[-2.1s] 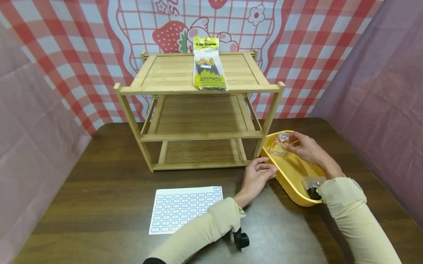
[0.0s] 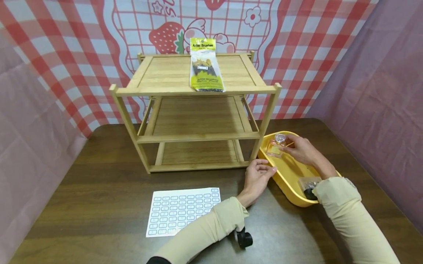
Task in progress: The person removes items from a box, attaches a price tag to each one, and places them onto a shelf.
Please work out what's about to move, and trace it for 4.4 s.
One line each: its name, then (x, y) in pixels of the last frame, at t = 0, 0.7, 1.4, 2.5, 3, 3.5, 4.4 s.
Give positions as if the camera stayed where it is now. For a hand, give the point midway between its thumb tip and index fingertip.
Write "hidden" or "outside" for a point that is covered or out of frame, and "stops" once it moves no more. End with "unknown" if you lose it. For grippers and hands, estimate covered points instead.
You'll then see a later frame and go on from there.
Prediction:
small glass perfume bottle: (276, 147) (278, 143) (280, 141) (282, 152) (274, 164) (261, 170) (249, 173)
left hand: (276, 165) (276, 165) (276, 165) (272, 167) (245, 170) (213, 173) (178, 174)
right hand: (284, 147) (287, 142) (290, 142) (295, 154) (284, 165) (271, 170) (258, 172)

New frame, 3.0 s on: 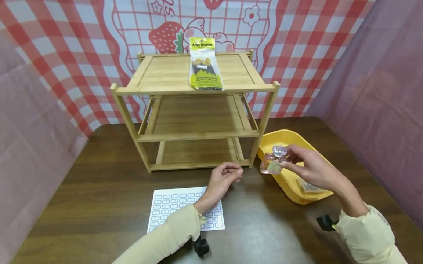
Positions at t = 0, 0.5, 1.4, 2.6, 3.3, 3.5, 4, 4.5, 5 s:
small glass perfume bottle: (273, 162) (261, 168) (249, 171) (243, 173) stops
left hand: (245, 169) (213, 171) (178, 173) (164, 175) (164, 176) (164, 177) (163, 186) (163, 190) (163, 191)
right hand: (283, 163) (271, 168) (258, 170) (251, 170) (250, 166) (257, 162) (243, 187) (229, 192) (222, 190)

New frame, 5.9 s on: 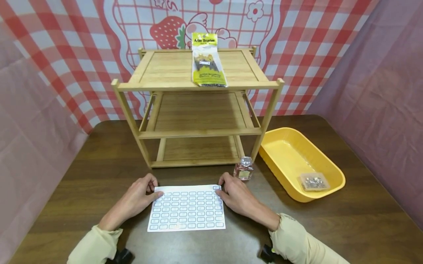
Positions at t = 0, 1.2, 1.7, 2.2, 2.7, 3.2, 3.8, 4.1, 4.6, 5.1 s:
left hand: (164, 189) (165, 186) (165, 184) (169, 178) (195, 177) (216, 180) (220, 180) stops
right hand: (222, 187) (225, 183) (228, 181) (228, 178) (226, 179) stops

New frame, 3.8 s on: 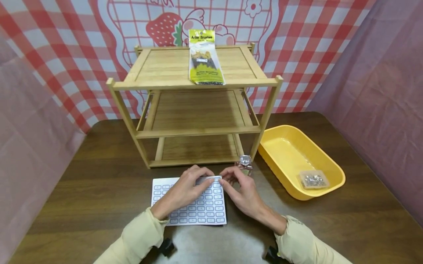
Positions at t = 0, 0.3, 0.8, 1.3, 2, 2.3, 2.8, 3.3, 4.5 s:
white sheet of blue-bordered labels: (189, 201) (190, 201) (190, 203) (190, 203) (190, 203) (189, 203) (189, 204) (188, 205) (194, 210)

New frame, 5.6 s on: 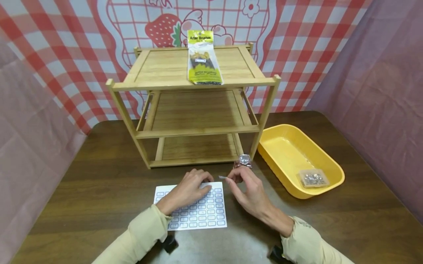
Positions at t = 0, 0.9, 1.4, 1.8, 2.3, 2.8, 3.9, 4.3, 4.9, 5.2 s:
small price tag sticker: (223, 177) (226, 175) (228, 174) (228, 177) (229, 178) (236, 174) (242, 167) stops
left hand: (216, 184) (216, 184) (222, 176) (228, 176) (231, 177) (237, 174) (242, 170) stops
right hand: (232, 179) (235, 177) (237, 176) (237, 177) (240, 178) (247, 175) (251, 170) stops

